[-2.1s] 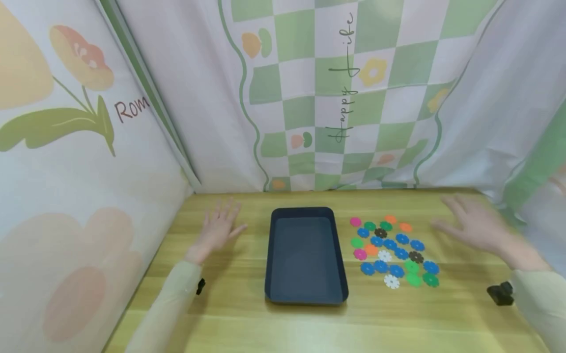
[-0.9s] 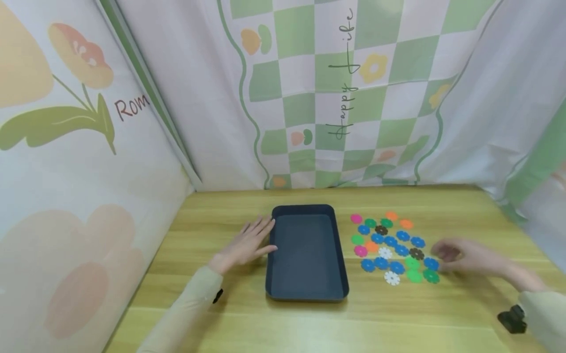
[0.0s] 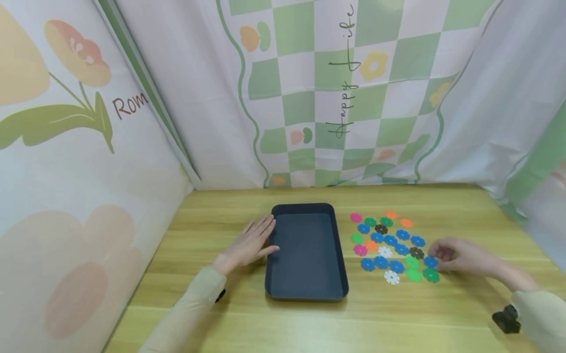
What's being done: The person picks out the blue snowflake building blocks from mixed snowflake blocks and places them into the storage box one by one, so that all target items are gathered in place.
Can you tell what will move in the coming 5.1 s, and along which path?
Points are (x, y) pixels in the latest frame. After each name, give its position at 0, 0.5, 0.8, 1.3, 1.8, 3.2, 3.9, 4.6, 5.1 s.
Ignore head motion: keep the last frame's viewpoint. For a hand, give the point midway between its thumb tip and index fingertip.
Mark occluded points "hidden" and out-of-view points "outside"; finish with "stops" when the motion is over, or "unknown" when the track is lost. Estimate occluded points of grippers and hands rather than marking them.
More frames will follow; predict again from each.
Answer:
blue snowflake block: (431, 262) (431, 262) (432, 262) (433, 263) (425, 257) (330, 248) (302, 265) (292, 273) (289, 277)
right hand: (443, 264) (444, 264) (444, 263) (447, 258) (440, 252) (344, 244) (316, 259) (305, 267) (304, 269)

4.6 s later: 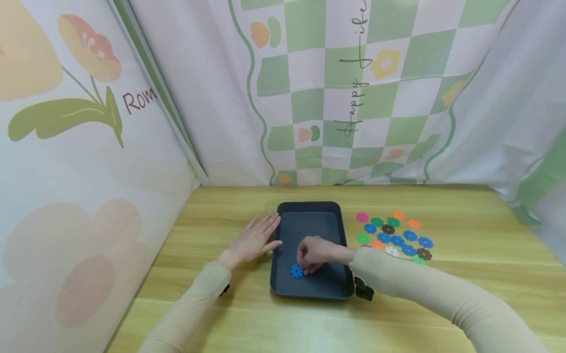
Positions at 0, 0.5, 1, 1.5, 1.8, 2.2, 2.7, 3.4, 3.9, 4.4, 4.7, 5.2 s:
blue snowflake block: (425, 242) (425, 242) (425, 242) (425, 242) (425, 242) (425, 242) (425, 242) (425, 242) (425, 240) (424, 239) (418, 235) (395, 229)
right hand: (311, 266) (310, 268) (321, 260) (354, 244) (383, 237) (414, 232) (438, 234) (441, 242) (439, 242) (440, 240) (434, 234) (408, 228)

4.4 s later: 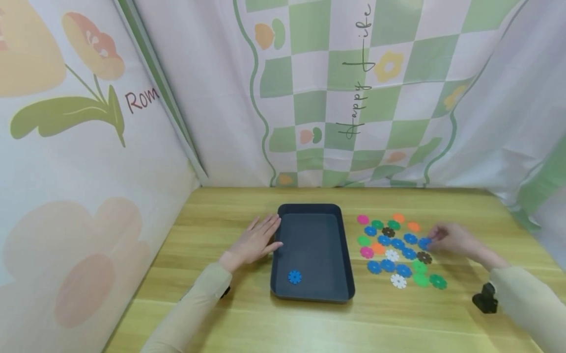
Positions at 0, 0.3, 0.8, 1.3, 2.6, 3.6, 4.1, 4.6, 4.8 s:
blue snowflake block: (424, 242) (419, 238) (396, 232) (355, 234) (296, 261) (294, 263) stops
right hand: (440, 244) (434, 237) (408, 230) (368, 232) (311, 257) (309, 259) (311, 261) (327, 247) (342, 240)

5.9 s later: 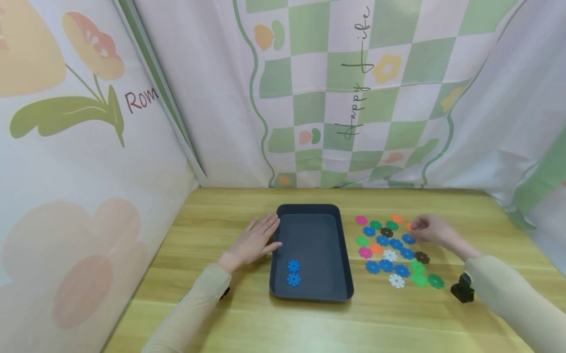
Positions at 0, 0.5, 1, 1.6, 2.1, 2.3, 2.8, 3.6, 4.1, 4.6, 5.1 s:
blue snowflake block: (409, 238) (409, 238) (407, 238) (405, 237) (399, 233) (391, 230) (358, 225) (312, 234) (297, 247) (294, 252) (293, 254)
right hand: (423, 233) (424, 239) (422, 240) (422, 237) (413, 230) (406, 230) (372, 223) (328, 231) (312, 242) (309, 247) (309, 248)

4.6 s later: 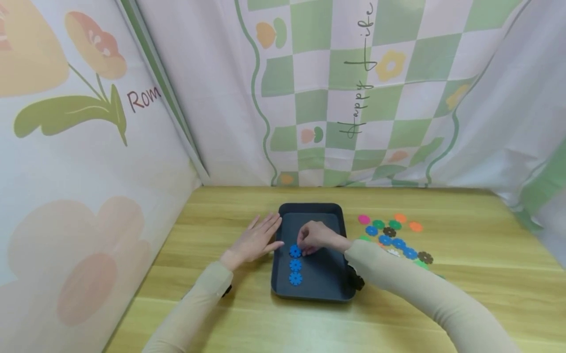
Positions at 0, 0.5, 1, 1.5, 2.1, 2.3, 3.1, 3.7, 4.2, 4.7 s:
blue snowflake block: (399, 243) (399, 243) (399, 243) (399, 243) (399, 243) (399, 243) (399, 243) (400, 243) (399, 238) (372, 229)
right hand: (311, 246) (311, 247) (315, 243) (337, 233) (390, 235) (406, 239) (412, 243) (413, 244) (413, 236) (387, 227)

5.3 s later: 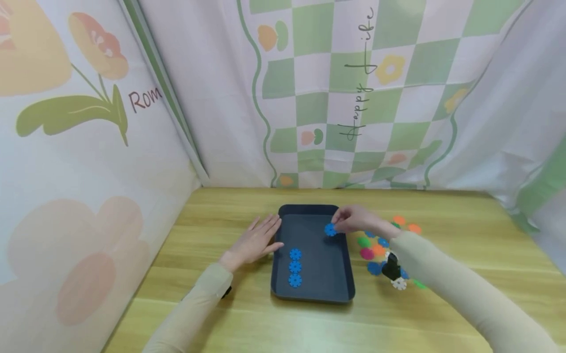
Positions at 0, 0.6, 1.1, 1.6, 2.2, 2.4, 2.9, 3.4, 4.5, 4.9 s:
blue snowflake block: (331, 229) (305, 236) (298, 241) stops
right hand: (346, 227) (320, 232) (312, 237) (311, 238) (311, 238) (312, 237) (327, 231) (366, 231) (420, 251) (421, 255)

